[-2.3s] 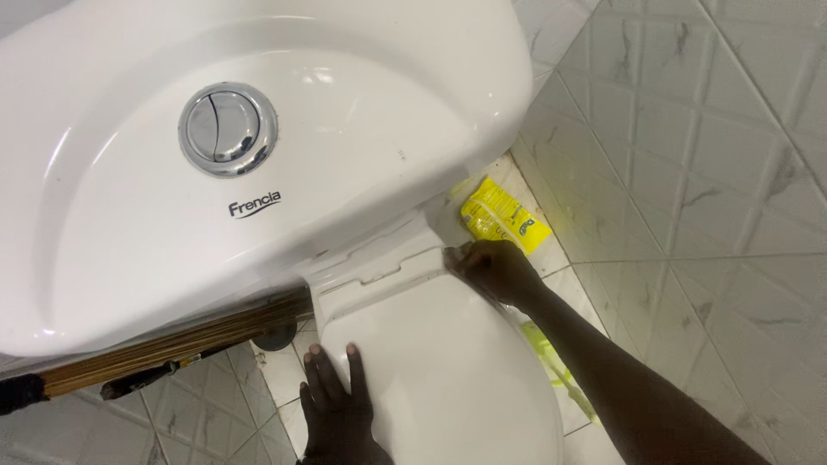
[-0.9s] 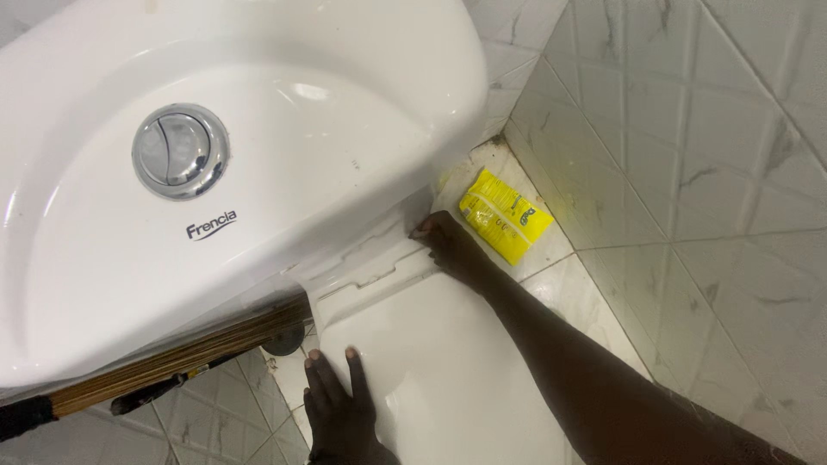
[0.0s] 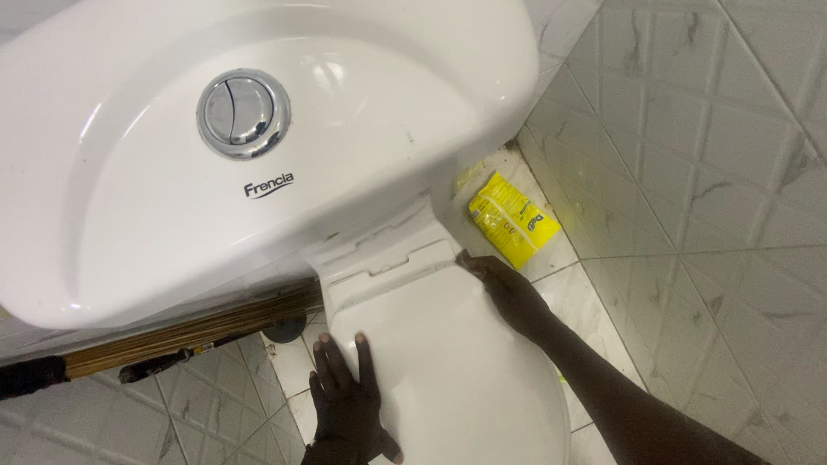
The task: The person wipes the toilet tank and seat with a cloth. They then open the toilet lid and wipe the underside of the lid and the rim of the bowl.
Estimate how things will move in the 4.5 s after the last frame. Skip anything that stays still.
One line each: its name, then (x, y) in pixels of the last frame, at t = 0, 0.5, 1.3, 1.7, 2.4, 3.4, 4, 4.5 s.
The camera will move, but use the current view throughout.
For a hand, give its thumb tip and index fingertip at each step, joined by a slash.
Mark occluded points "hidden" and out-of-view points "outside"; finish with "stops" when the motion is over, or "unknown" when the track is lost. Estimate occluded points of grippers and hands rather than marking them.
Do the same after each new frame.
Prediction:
brown patterned cloth: (467, 262) (467, 263) (475, 261) (536, 319) (540, 324) outside outside outside
white oval toilet lid: (450, 381) (450, 381) (450, 381) (450, 381) (450, 381) (451, 403) (433, 446) outside
left hand: (401, 457)/(353, 338) (398, 458)/(351, 333) (405, 445)/(357, 326) (404, 442)/(359, 324) (405, 449)/(352, 329) outside outside outside
right hand: (482, 272)/(466, 268) (479, 270)/(469, 264) (487, 271)/(479, 255) (540, 338)/(535, 306) (518, 349)/(533, 308) (560, 455)/outside outside/(581, 437) (635, 444)/outside

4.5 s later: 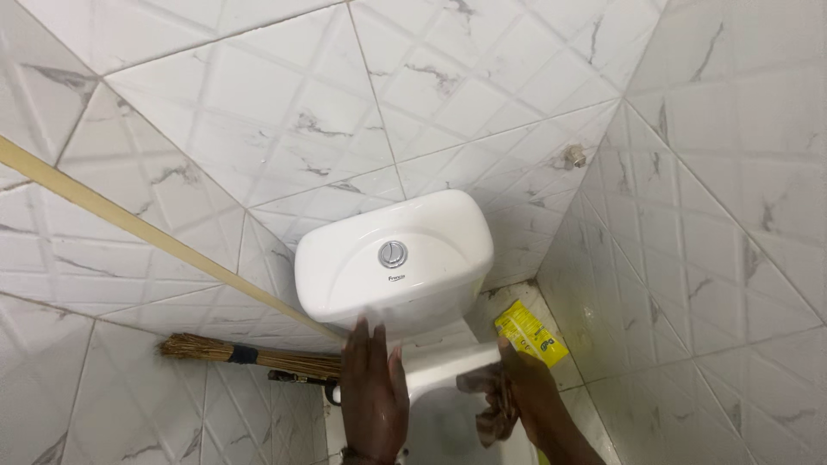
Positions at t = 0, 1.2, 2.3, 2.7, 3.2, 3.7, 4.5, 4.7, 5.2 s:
brown patterned cloth: (490, 400) (448, 255) (395, 341) (461, 306) (407, 333) (392, 355) (372, 384) (357, 389) (350, 365)
white oval toilet lid: (433, 366) (412, 298) (436, 309) (418, 317) (428, 310) (438, 313) (442, 322) (439, 320) (441, 313)
left hand: (393, 357)/(377, 332) (408, 268)/(418, 239) (426, 297)/(440, 269) (421, 281)/(432, 272) (425, 321)/(447, 290) (429, 317)/(447, 279) (429, 306)/(448, 284) (429, 311)/(446, 282) (427, 313)/(442, 276)
right hand: (503, 338)/(490, 368) (453, 257)/(448, 255) (394, 346)/(410, 329) (467, 313)/(477, 302) (416, 335)/(425, 321) (414, 313)/(410, 317) (381, 380)/(380, 384) (367, 373)/(364, 378) (380, 331)/(367, 329)

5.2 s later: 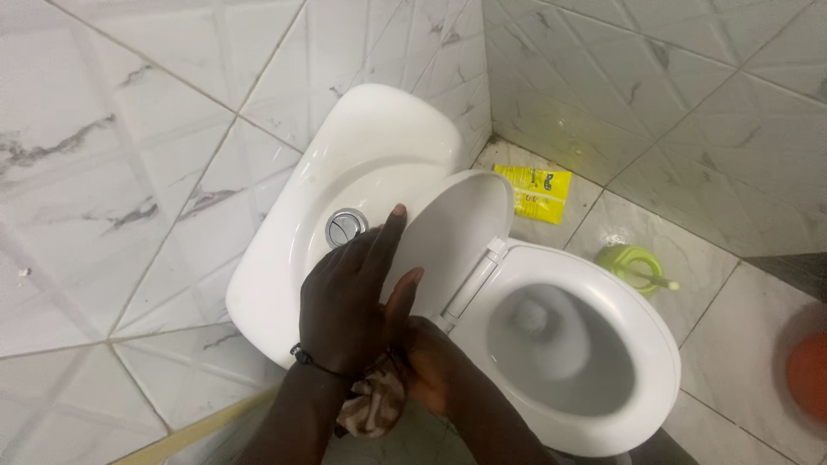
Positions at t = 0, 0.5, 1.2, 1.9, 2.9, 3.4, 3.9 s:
brown patterned cloth: (375, 398) (427, 342) (476, 222) (415, 348) (493, 264) (454, 319) (475, 322)
white oval toilet lid: (434, 258) (421, 259) (410, 251) (425, 251) (428, 244) (432, 246) (432, 252)
left hand: (415, 275)/(397, 210) (414, 286)/(404, 217) (392, 283)/(396, 215) (405, 294)/(396, 221) (402, 286)/(397, 218) (397, 282)/(398, 219) (386, 281)/(392, 228)
right hand: (380, 327)/(363, 336) (442, 324)/(428, 336) (495, 204)/(492, 199) (423, 310)/(424, 321) (469, 296)/(479, 286) (434, 354)/(434, 346) (476, 279)/(481, 274)

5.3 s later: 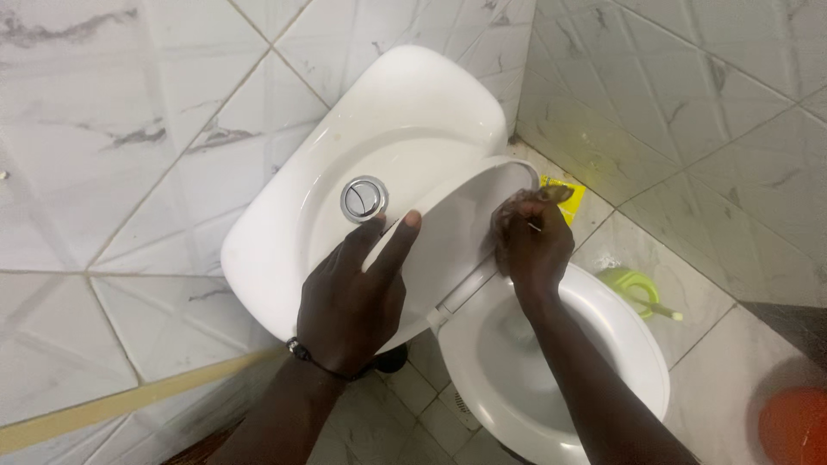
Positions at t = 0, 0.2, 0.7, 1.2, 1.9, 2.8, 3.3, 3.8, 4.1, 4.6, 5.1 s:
brown patterned cloth: (519, 217) (515, 205) (517, 202) (496, 257) (427, 262) (426, 319) (429, 321) (460, 314) (461, 311) (499, 279) (466, 343)
left hand: (386, 264)/(411, 215) (383, 269)/(401, 220) (386, 275)/(396, 223) (391, 278)/(397, 224) (434, 331)/(385, 225) (422, 298)/(394, 220) (416, 299)/(386, 225) (418, 297)/(388, 223) (414, 294)/(386, 227) (406, 290)/(378, 227) (396, 283)/(370, 228)
right hand: (520, 215)/(518, 214) (515, 210)/(512, 208) (514, 210)/(505, 201) (498, 248)/(489, 247) (399, 301)/(385, 283) (408, 336)/(409, 335) (398, 354)/(399, 358) (449, 348)/(437, 333) (428, 375)/(429, 334) (487, 312)/(472, 290) (452, 392)/(440, 362)

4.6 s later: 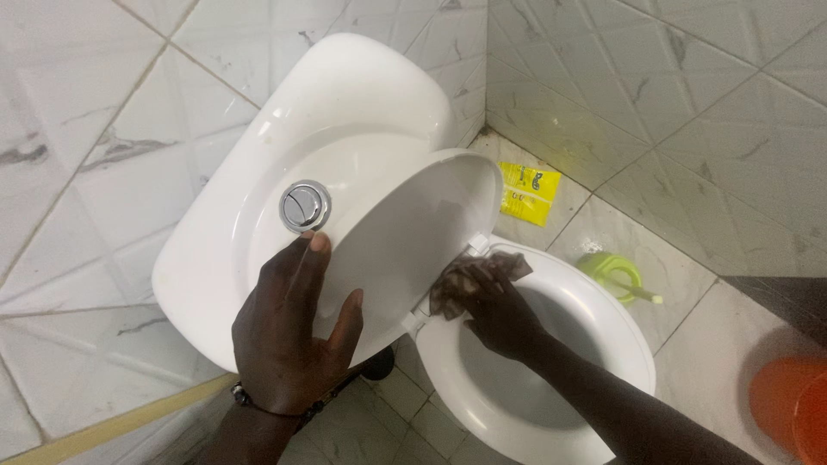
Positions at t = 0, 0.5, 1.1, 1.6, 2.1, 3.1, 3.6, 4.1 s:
brown patterned cloth: (470, 280) (442, 348) (465, 378) (479, 372) (575, 416) (559, 275) (555, 252) (554, 244)
left hand: (357, 296)/(315, 231) (347, 290)/(307, 233) (467, 389)/(447, 347) (481, 424)/(469, 392) (500, 434)/(484, 397) (516, 313)/(513, 267) (520, 298)/(525, 252) (544, 310)/(542, 248)
right hand: (461, 315)/(443, 293) (430, 400)/(415, 370) (459, 417)/(449, 386) (471, 407)/(459, 381) (589, 445)/(569, 412) (573, 277)/(558, 276) (564, 278)/(553, 262) (563, 284)/(554, 243)

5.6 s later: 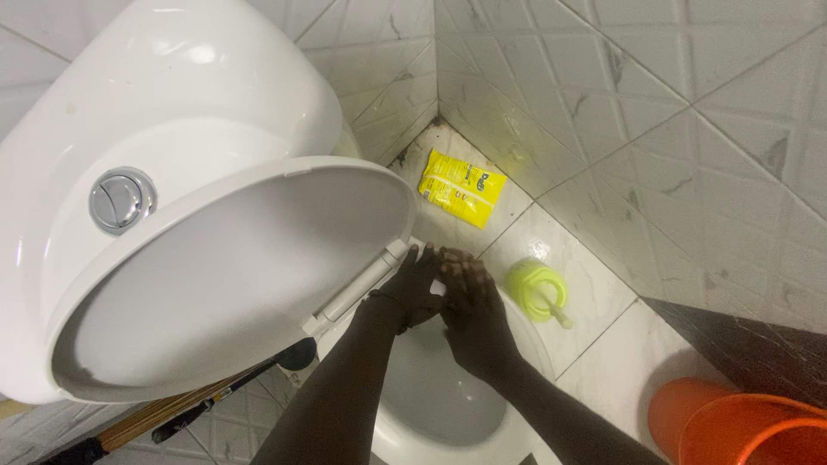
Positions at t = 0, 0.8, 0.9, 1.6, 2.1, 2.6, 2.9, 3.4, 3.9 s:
brown patterned cloth: (460, 269) (456, 261) (454, 258) (492, 271) (487, 268) (517, 321) (466, 269) (461, 271) (466, 356)
left hand: (447, 301)/(441, 247) (459, 276)/(459, 253) (459, 266)/(455, 255) (452, 260)/(441, 240) (441, 285)/(445, 245) (433, 300)/(441, 254) (435, 304)/(438, 250) (439, 302)/(437, 251) (429, 355)/(399, 295)
right hand: (446, 320)/(439, 284) (445, 317)/(434, 294) (440, 312)/(425, 292) (473, 315)/(469, 288) (473, 312)/(473, 281) (484, 353)/(493, 329) (454, 314)/(456, 308) (459, 312)/(449, 319) (477, 368)/(458, 353)

